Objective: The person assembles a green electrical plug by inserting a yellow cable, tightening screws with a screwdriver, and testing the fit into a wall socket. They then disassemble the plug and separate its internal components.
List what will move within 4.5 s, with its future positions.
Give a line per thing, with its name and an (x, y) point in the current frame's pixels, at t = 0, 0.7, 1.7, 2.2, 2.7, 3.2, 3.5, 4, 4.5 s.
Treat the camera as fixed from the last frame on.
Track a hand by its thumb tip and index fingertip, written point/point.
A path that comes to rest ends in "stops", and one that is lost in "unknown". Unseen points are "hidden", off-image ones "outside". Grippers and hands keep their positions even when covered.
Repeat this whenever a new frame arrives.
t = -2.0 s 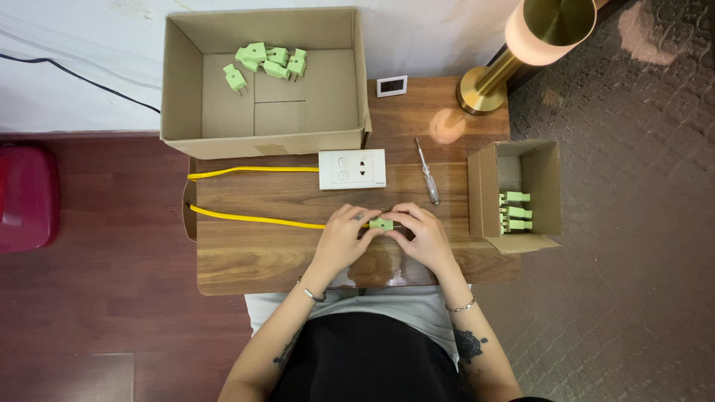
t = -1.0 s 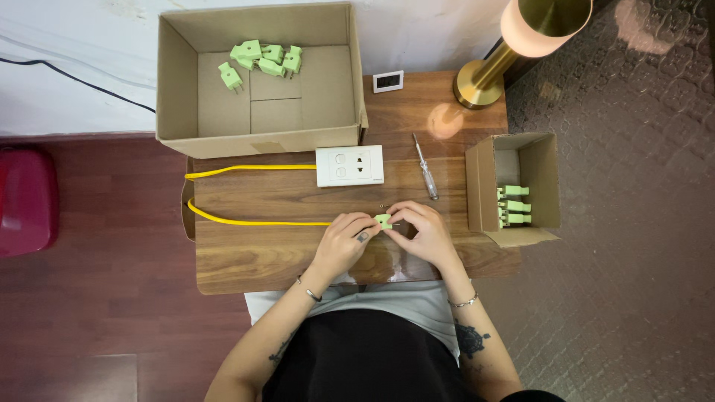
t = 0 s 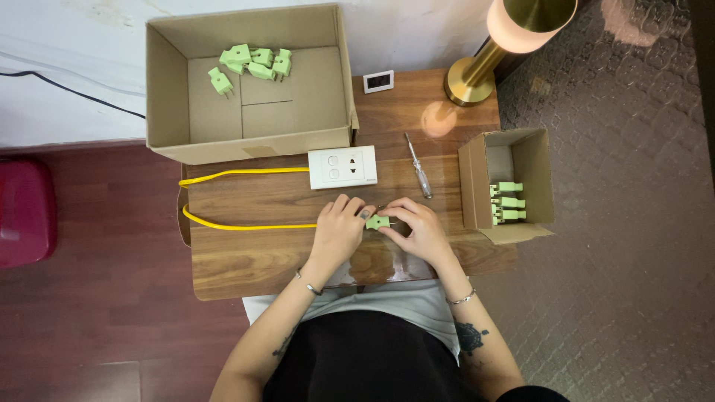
green electrical plug: (378, 222) (377, 221) (383, 220) (381, 220) (380, 222) (383, 221) (381, 218) (374, 198) (373, 197)
left hand: (365, 214)/(369, 214) (364, 214)/(360, 211) (375, 224)/(372, 225) (373, 230)/(369, 230) (369, 229)/(370, 229) (370, 229)/(374, 226) (370, 226)/(372, 218) (371, 209)/(370, 200) (369, 208)/(369, 199)
right hand: (380, 229)/(380, 217) (379, 228)/(379, 216) (381, 228)/(380, 215) (380, 228)/(380, 215) (380, 228)/(379, 215) (380, 231)/(379, 214) (392, 213)/(388, 200) (383, 209)/(382, 208) (388, 203)/(388, 204)

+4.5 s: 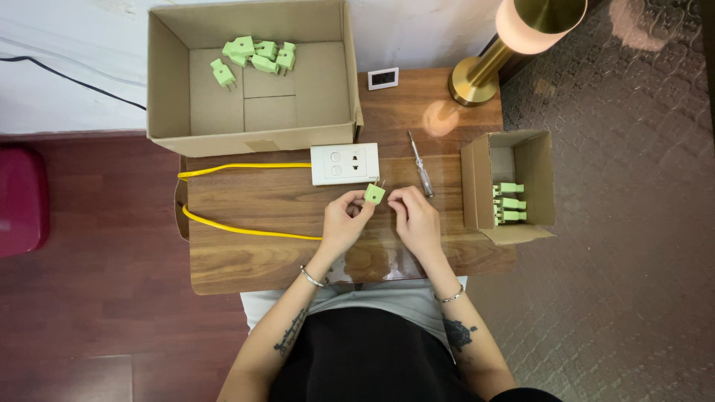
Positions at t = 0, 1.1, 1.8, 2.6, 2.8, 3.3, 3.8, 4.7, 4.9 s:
right hand: (390, 200)/(390, 201) (386, 205)/(384, 201) (375, 207)/(379, 208) (386, 203)/(390, 204) (388, 207)/(392, 202) (386, 208)/(388, 206) (385, 202)/(388, 205) stops

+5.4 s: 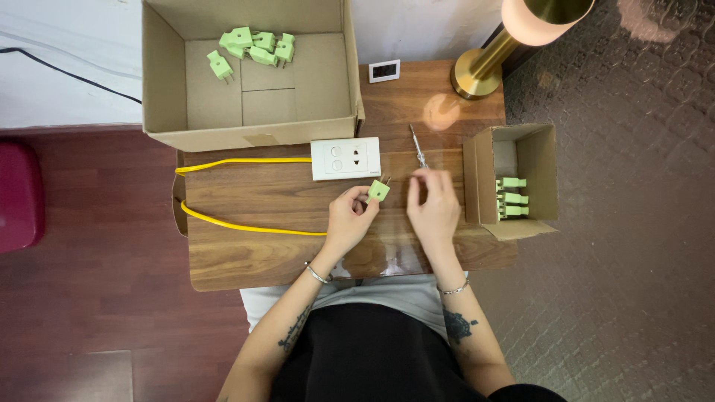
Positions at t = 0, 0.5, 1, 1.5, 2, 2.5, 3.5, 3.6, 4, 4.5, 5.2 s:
clear-handled screwdriver: (421, 159) (425, 166) (404, 209) (402, 210) (399, 208) (402, 204) stops
right hand: (418, 180)/(413, 178) (427, 178)/(436, 176) (411, 219)/(411, 214) (405, 218)/(406, 214) (405, 213)/(403, 199) (410, 212)/(410, 192) (406, 208)/(413, 199) (405, 209)/(409, 198) (409, 210)/(408, 205) (410, 210)/(408, 195) (411, 208)/(414, 185)

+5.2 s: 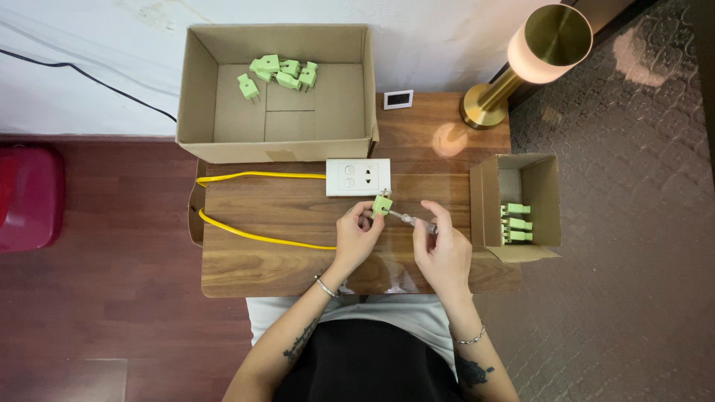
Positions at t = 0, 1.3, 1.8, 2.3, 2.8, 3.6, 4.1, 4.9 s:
right hand: (420, 226)/(423, 205) (421, 228)/(422, 223) (421, 230)/(421, 226) (419, 232)/(420, 227) (419, 228)/(419, 224) (418, 231)/(417, 220) (418, 230)/(417, 220) (418, 228)/(421, 227)

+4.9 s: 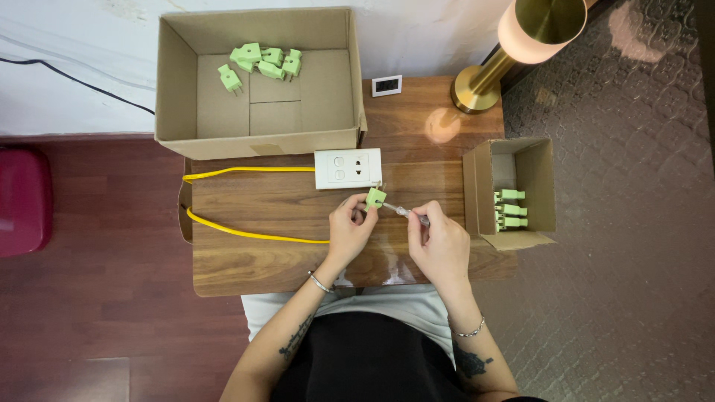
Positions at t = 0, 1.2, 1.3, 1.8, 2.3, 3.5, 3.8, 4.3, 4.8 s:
clear-handled screwdriver: (404, 212) (404, 214) (404, 214) (404, 216) (405, 215) (399, 217) (402, 216) (404, 217) (430, 205)
right hand: (411, 218)/(413, 217) (408, 218)/(415, 220) (406, 218)/(417, 221) (408, 228)/(409, 221) (408, 219)/(417, 221) (401, 220)/(407, 221) (402, 218)/(413, 221) (406, 217)/(414, 225) (435, 210)/(440, 210)

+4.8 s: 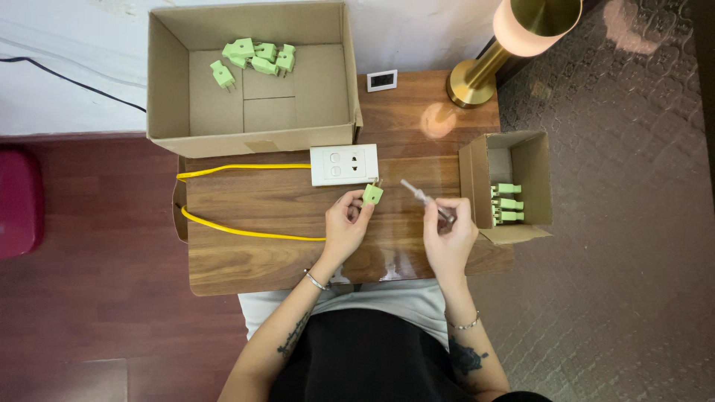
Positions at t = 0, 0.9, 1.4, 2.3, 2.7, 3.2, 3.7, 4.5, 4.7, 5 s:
green electrical plug: (372, 194) (376, 196) (377, 196) (364, 158) (356, 158) stops
yellow cable: (246, 233) (246, 232) (245, 233) (244, 186) stops
clear-handled screwdriver: (427, 200) (424, 177) stops
left hand: (368, 205)/(368, 195) (372, 206)/(371, 198) (372, 209)/(370, 200) (334, 185)/(325, 177) (342, 177)/(326, 157) stops
right hand: (432, 205)/(437, 205) (421, 194)/(431, 195) (379, 207)/(373, 201) (354, 164)/(357, 154) (343, 164)/(351, 151) stops

